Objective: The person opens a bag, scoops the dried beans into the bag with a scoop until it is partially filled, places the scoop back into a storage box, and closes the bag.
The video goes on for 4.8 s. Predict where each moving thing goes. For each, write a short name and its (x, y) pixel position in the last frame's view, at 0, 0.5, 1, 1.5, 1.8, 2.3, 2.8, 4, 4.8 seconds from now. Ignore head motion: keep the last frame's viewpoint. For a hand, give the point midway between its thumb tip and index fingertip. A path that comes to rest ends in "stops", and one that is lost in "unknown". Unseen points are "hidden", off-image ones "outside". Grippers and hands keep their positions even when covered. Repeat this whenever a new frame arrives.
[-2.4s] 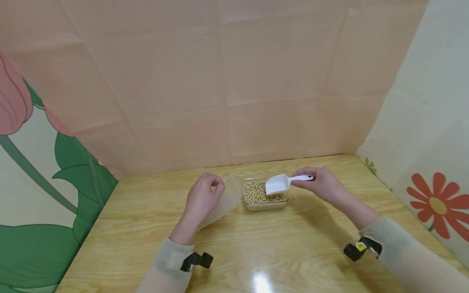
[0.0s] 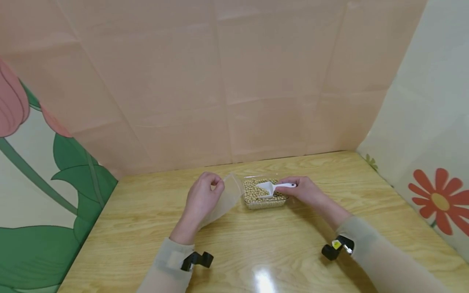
white plastic scoop: (271, 188) (269, 188) (271, 184) (273, 181) (275, 180) (268, 178) (258, 180) (250, 182) (250, 182)
right hand: (285, 187) (285, 187) (289, 185) (292, 182) (294, 180) (288, 179) (277, 181) (268, 180) (266, 179)

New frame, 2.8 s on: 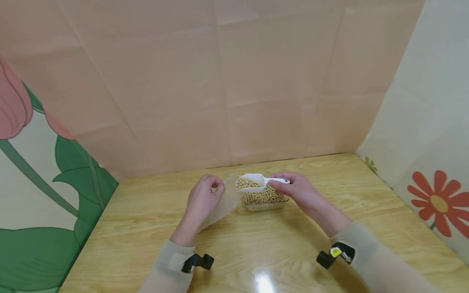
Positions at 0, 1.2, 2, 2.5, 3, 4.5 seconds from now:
white plastic scoop: (258, 181) (251, 184) (250, 184) (254, 181) (266, 177) (289, 176)
right hand: (277, 183) (268, 182) (267, 181) (271, 179) (285, 175) (305, 174)

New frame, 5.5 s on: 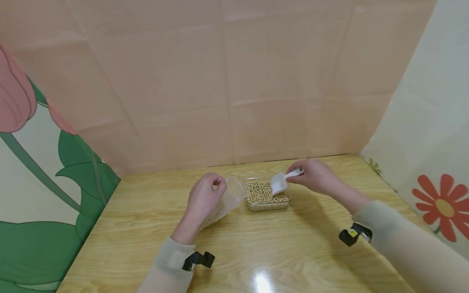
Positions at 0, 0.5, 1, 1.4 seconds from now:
white plastic scoop: (283, 181) (280, 185) (275, 187) (274, 188)
right hand: (296, 178) (293, 183) (289, 187) (287, 187)

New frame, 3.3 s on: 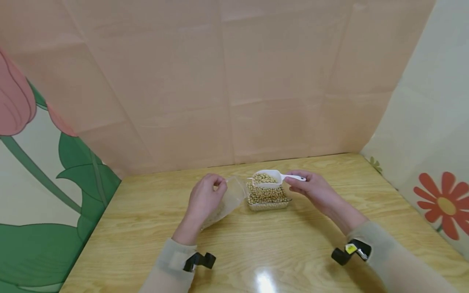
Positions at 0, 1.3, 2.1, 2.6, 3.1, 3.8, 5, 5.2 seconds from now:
white plastic scoop: (273, 178) (251, 181) (250, 180) (259, 174) (276, 174) (286, 180) (283, 186) (282, 188)
right hand: (294, 178) (270, 178) (267, 178) (279, 173) (295, 173) (303, 178) (297, 183) (296, 185)

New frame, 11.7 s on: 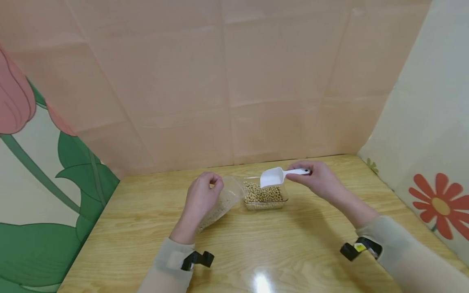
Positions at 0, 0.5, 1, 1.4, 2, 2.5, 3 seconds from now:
white plastic scoop: (278, 176) (285, 177) (284, 179) (281, 182) (277, 187) (274, 190) (269, 191)
right hand: (295, 175) (301, 176) (298, 175) (293, 179) (289, 183) (288, 187) (283, 189)

